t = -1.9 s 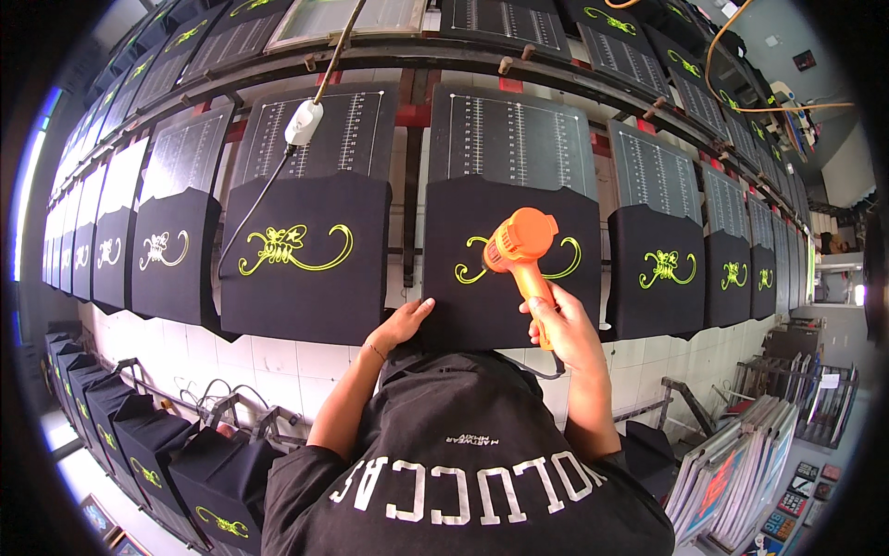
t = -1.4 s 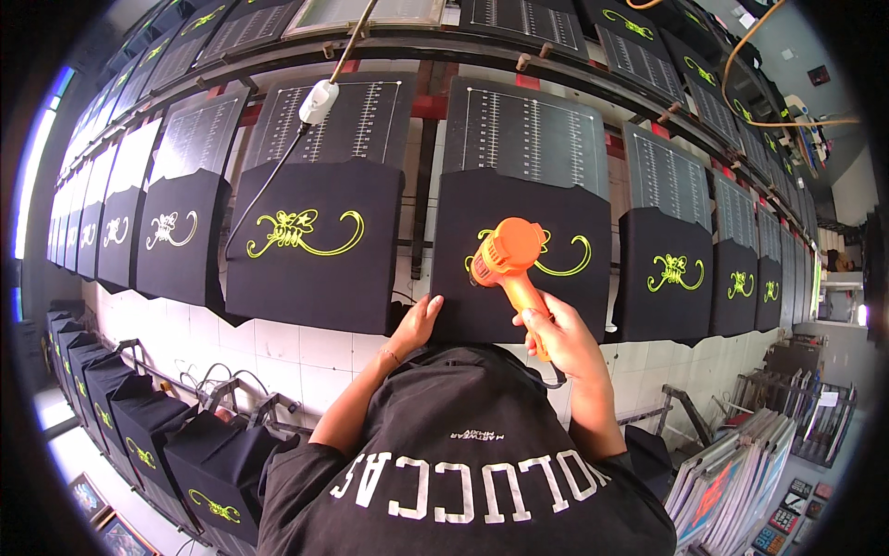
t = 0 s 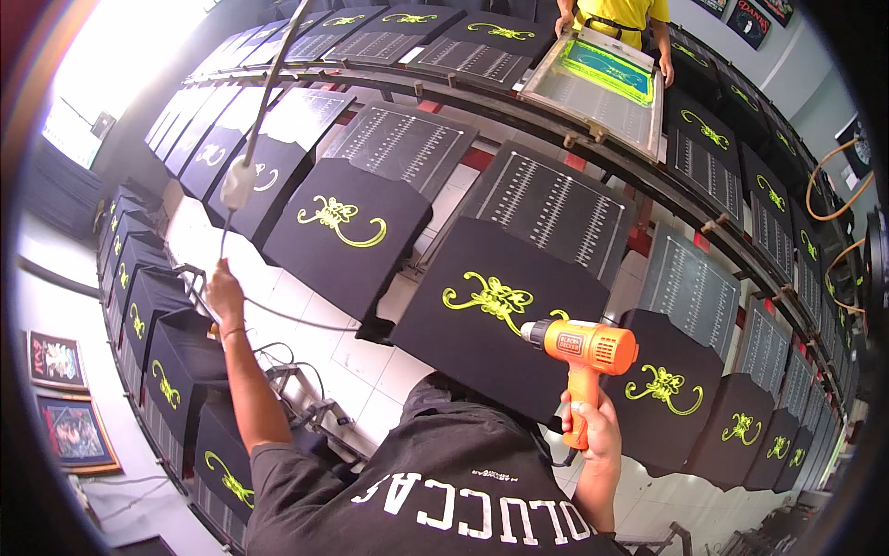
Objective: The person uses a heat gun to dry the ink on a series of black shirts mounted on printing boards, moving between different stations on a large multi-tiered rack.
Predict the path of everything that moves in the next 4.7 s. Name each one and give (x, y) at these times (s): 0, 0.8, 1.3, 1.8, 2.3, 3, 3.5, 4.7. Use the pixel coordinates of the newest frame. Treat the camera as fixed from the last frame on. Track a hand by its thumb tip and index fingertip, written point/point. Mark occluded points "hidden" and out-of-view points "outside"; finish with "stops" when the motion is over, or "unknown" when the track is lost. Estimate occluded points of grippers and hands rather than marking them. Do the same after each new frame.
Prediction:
orange heat gun: (585, 354) (590, 312) (586, 306) (598, 318) (590, 336) (553, 329) (531, 298) (526, 278)
power cord with white socket: (238, 183) (307, 146) (332, 118) (354, 86) stops
left hand: (225, 261)/(223, 263) (278, 208)/(276, 211) (287, 200)/(282, 193) (439, 278)/(436, 255) (441, 275)/(435, 255) (440, 275)/(435, 256) (439, 285)/(435, 256) (441, 282)/(438, 251)
right hand: (578, 405)/(574, 384) (565, 344)/(610, 323) (561, 336)/(607, 315) (573, 349)/(620, 329) (566, 369)/(612, 346) (528, 370)/(574, 338) (507, 335)/(551, 305) (499, 311)/(549, 287)

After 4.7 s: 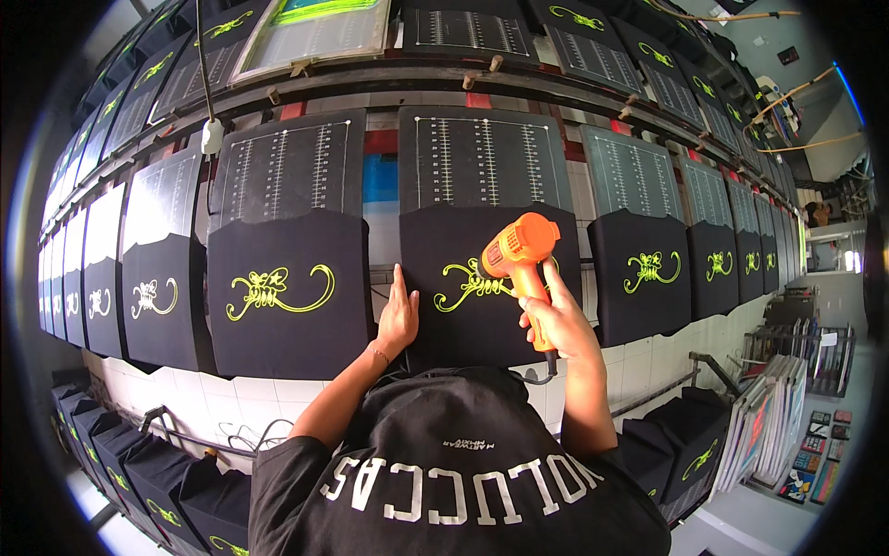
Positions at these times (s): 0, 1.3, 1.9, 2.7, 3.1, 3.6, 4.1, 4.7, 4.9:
orange heat gun: (524, 254) (544, 280) (534, 276) (502, 259) (479, 256) (471, 257) (515, 272) (528, 272) (495, 277)
left hand: (417, 292)/(395, 264) (408, 276)/(404, 284) (415, 325)/(406, 334) (412, 312)/(406, 323) (414, 348)/(403, 359) (421, 325)/(398, 286) (410, 308)/(407, 276) (412, 329)/(406, 295) (411, 344)/(406, 311)
right hand: (523, 302)/(545, 250) (543, 329)/(565, 277) (533, 325)/(555, 274) (506, 309)/(522, 252) (488, 303)/(499, 240) (474, 306)/(495, 245) (507, 316)/(542, 268) (515, 317)/(548, 272) (499, 325)/(521, 273)

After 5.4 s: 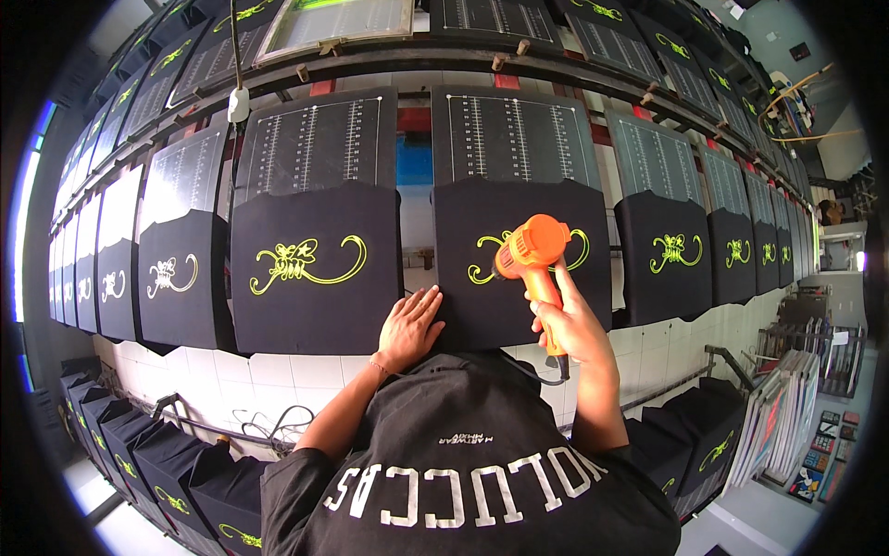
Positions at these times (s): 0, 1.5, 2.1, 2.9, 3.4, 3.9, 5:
orange heat gun: (533, 256) (349, 235) (331, 219) (344, 243) (334, 261) (304, 271) (290, 238)
power cord with white socket: (239, 106) (239, 106) (238, 112) (216, 284) (82, 278) (119, 199) (102, 200)
left hand: (442, 325)/(439, 294) (312, 330)/(327, 321) (248, 193)/(244, 176) (222, 358)/(223, 360) (135, 340)/(140, 342) (137, 307)/(140, 311) (180, 313)/(175, 303)
right hand: (538, 307)/(558, 251) (340, 285)/(383, 232) (314, 266)/(360, 215) (327, 290)/(376, 237) (319, 311)/(364, 260) (290, 319)/(333, 268) (280, 285)/(311, 231)

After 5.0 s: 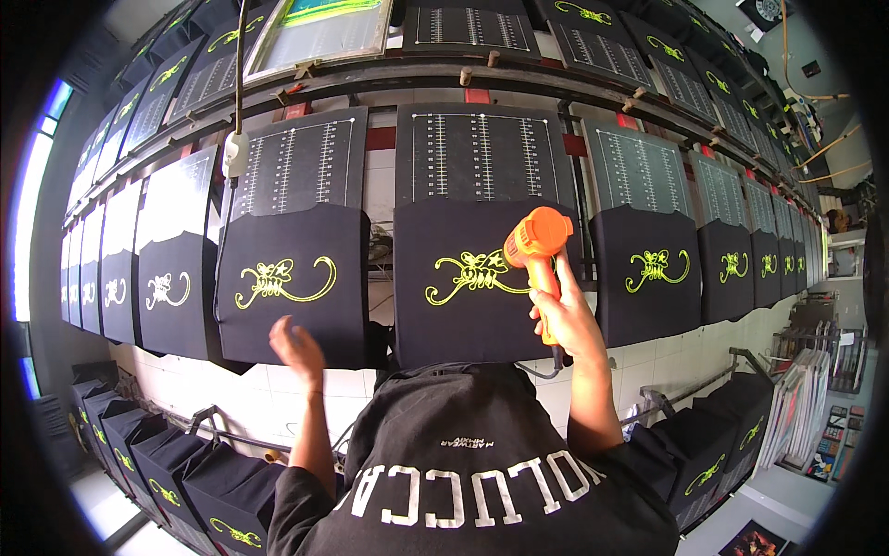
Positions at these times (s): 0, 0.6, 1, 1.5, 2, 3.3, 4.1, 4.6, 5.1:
orange heat gun: (539, 249) (521, 243) (495, 235) (526, 247) (521, 262) (475, 250) (479, 248) (475, 265) (505, 276)
left hand: (295, 328)/(288, 317) (409, 281)/(390, 258) (407, 284)/(394, 266) (409, 285)/(396, 268) (408, 310)/(402, 291) (400, 305)/(416, 302) stops
right hand: (535, 295)/(556, 244) (522, 288)/(543, 235) (494, 282)/(517, 229) (517, 290)/(547, 246) (515, 310)/(545, 261) (478, 298)/(500, 242) (482, 294)/(501, 239) (480, 316)/(501, 257) (509, 324)/(532, 274)

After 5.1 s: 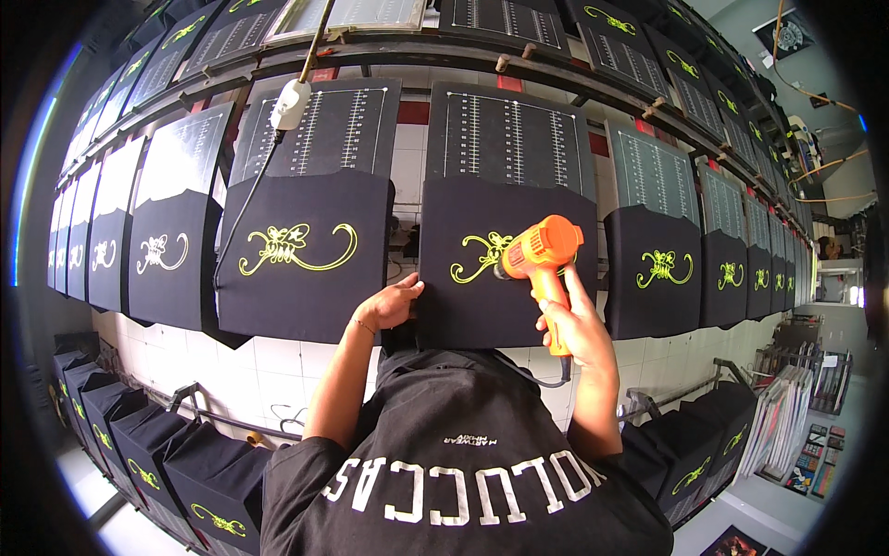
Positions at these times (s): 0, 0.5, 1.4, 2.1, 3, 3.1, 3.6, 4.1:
orange heat gun: (542, 257) (510, 261) (479, 255) (476, 258) (314, 201) (316, 204) (325, 204) (340, 217)
power cord with white socket: (289, 106) (289, 106) (289, 106) (232, 138) hidden hidden (77, 217) (100, 179)
left hand: (422, 282)/(431, 275) (423, 282)/(430, 274) (420, 278)/(422, 281) (238, 117)/(242, 111) unknown
right hand: (545, 304)/(566, 259) (516, 313)/(535, 258) (490, 303)/(502, 245) (477, 315)/(503, 255) (298, 244)/(347, 195) (299, 248)/(349, 200) (306, 249)/(355, 205) (317, 260)/(370, 218)

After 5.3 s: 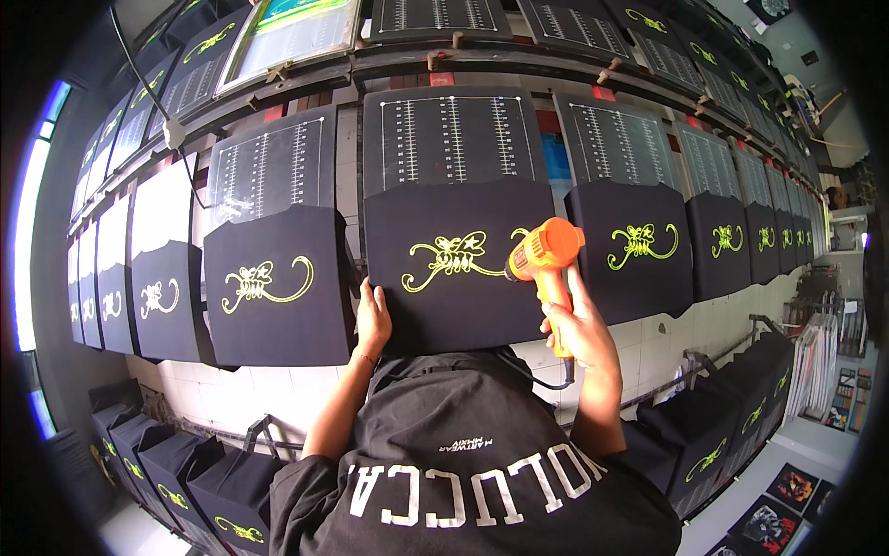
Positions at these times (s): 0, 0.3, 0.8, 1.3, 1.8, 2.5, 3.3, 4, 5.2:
orange heat gun: (547, 259) (530, 259) (503, 248) (484, 218) (498, 217) (488, 228) (442, 228) (419, 229) (506, 258)
left hand: (379, 288)/(369, 277) (378, 283)/(375, 288) (377, 241)/(377, 251) (376, 239)/(376, 250) (375, 229)/(375, 240) (375, 247)/(377, 256) (380, 289)/(383, 295) (386, 296)/(383, 296) (387, 296)/(389, 291)
right hand: (546, 306)/(568, 262) (533, 308)/(555, 260) (505, 298)/(530, 244) (491, 265)/(513, 211) (503, 263)/(525, 214) (488, 274)/(511, 225) (448, 276)/(467, 220) (426, 277)/(445, 218) (497, 304)/(532, 255)

